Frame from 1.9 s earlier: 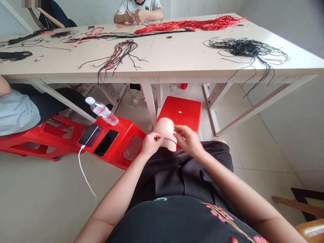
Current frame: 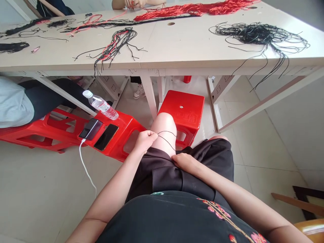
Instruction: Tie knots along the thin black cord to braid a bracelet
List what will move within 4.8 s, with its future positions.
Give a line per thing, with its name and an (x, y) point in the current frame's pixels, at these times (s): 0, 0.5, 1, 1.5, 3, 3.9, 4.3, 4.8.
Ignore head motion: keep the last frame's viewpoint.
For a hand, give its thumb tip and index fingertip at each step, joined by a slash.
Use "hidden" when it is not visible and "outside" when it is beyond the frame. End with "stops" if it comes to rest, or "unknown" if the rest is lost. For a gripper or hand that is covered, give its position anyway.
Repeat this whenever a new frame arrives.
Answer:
thin black cord: (166, 136) (161, 131) (161, 127) (160, 126) (159, 119) (155, 119) stops
left hand: (156, 136)/(155, 138) (158, 133)/(158, 135) (159, 128)/(158, 131) (158, 128)/(158, 129) (155, 121)/(155, 122) (151, 122)/(151, 119) stops
right hand: (175, 161)/(174, 165) (158, 136)/(165, 122) (163, 120)/(168, 110) (162, 116)/(166, 107) (156, 104)/(162, 102) stops

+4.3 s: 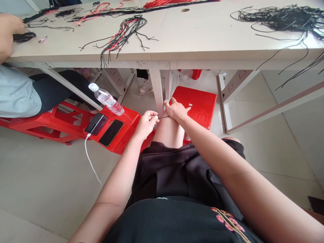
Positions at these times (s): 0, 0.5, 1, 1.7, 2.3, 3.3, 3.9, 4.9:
thin black cord: (163, 117) (162, 118) (162, 121) (161, 120) (158, 122) (165, 119) (171, 117) (173, 131)
left hand: (158, 117)/(158, 116) (157, 119)/(158, 114) (156, 127)/(156, 122) (154, 126)/(156, 125) (148, 125)/(148, 122) (166, 123)/(163, 120) (168, 118)/(169, 122) (168, 133)/(166, 136)
right hand: (166, 101)/(171, 100) (166, 101)/(171, 100) (166, 101)/(169, 103) (167, 102)/(169, 105) (167, 102)/(169, 104) (167, 103)/(168, 106) (166, 100)/(168, 106) (180, 133)/(178, 133)

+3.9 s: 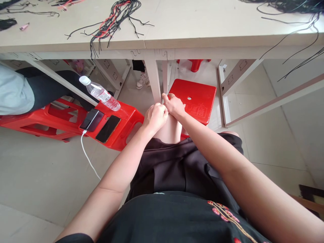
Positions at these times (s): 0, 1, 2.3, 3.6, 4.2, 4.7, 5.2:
thin black cord: (168, 112) (171, 127) (170, 136) (162, 135) (164, 124) (163, 119) (162, 118)
left hand: (165, 112)/(167, 117) (165, 129)/(164, 132) (159, 138)/(158, 141) (161, 137)/(161, 139) (162, 126)/(161, 129) (159, 120)/(159, 122) (159, 119)/(159, 121)
right hand: (163, 93)/(165, 100) (178, 128)/(175, 128) (186, 121)/(185, 119) (163, 136)/(171, 118) (168, 108)/(172, 97) (163, 102)/(167, 98) (164, 100)/(167, 107)

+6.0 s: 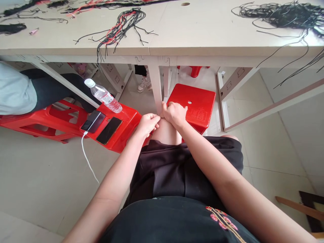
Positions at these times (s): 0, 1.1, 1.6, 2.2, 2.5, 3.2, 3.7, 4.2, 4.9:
thin black cord: (162, 118) (162, 116) (161, 117) (159, 119) (158, 120) (157, 125) (156, 125) (155, 126) (164, 121)
left hand: (160, 119)/(159, 121) (161, 115)/(160, 118) (158, 119)/(157, 115) (154, 118)/(155, 115) (154, 123)/(154, 121) (149, 129)/(149, 129) (146, 130)/(145, 130) (141, 135)/(139, 132) (164, 125)/(162, 121)

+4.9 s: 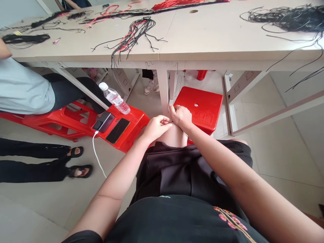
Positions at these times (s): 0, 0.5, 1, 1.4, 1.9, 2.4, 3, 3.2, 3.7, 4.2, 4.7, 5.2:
thin black cord: (171, 122) (174, 120) (183, 101) (205, 57) (204, 14) (200, 25) (181, 96) (177, 123) (176, 136) (183, 129) (187, 129) (184, 132)
left hand: (172, 126)/(170, 122) (173, 121)/(173, 124) (189, 99)/(183, 106) (194, 61)/(188, 66) (188, 13)/(185, 19) (182, 32)/(184, 32) (175, 96)/(177, 88) (183, 128)/(186, 121) (176, 137)/(178, 141) (180, 128)/(179, 131) (183, 128)/(182, 131) (186, 133)/(183, 137)
right hand: (170, 105)/(173, 113) (175, 102)/(171, 111) (186, 101)/(183, 105) (231, 53)/(228, 62) (230, 16)/(227, 21) (221, 24)/(220, 30) (189, 93)/(188, 99) (179, 124)/(180, 132) (178, 138)/(178, 145) (185, 130)/(185, 133) (189, 128)/(188, 131) (187, 131)/(186, 133)

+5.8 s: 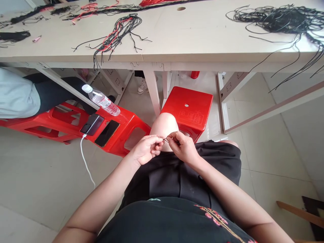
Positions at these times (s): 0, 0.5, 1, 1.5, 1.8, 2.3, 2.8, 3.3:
thin black cord: (166, 140) (165, 138) (164, 139) (168, 136) (169, 137) (168, 137) (162, 132) (160, 125)
left hand: (164, 140)/(162, 142) (164, 138)/(161, 141) (164, 139)/(163, 141) (160, 138)/(159, 141) (161, 137)/(160, 141) (161, 138)/(160, 140) (162, 133)/(161, 136) (159, 128)/(159, 130)
right hand: (168, 138)/(168, 140) (166, 138)/(167, 140) (166, 140)/(166, 141) (194, 126)/(197, 129) (181, 132)/(179, 131) (173, 143)/(171, 142) (163, 129)/(168, 116) (163, 113)/(165, 105)

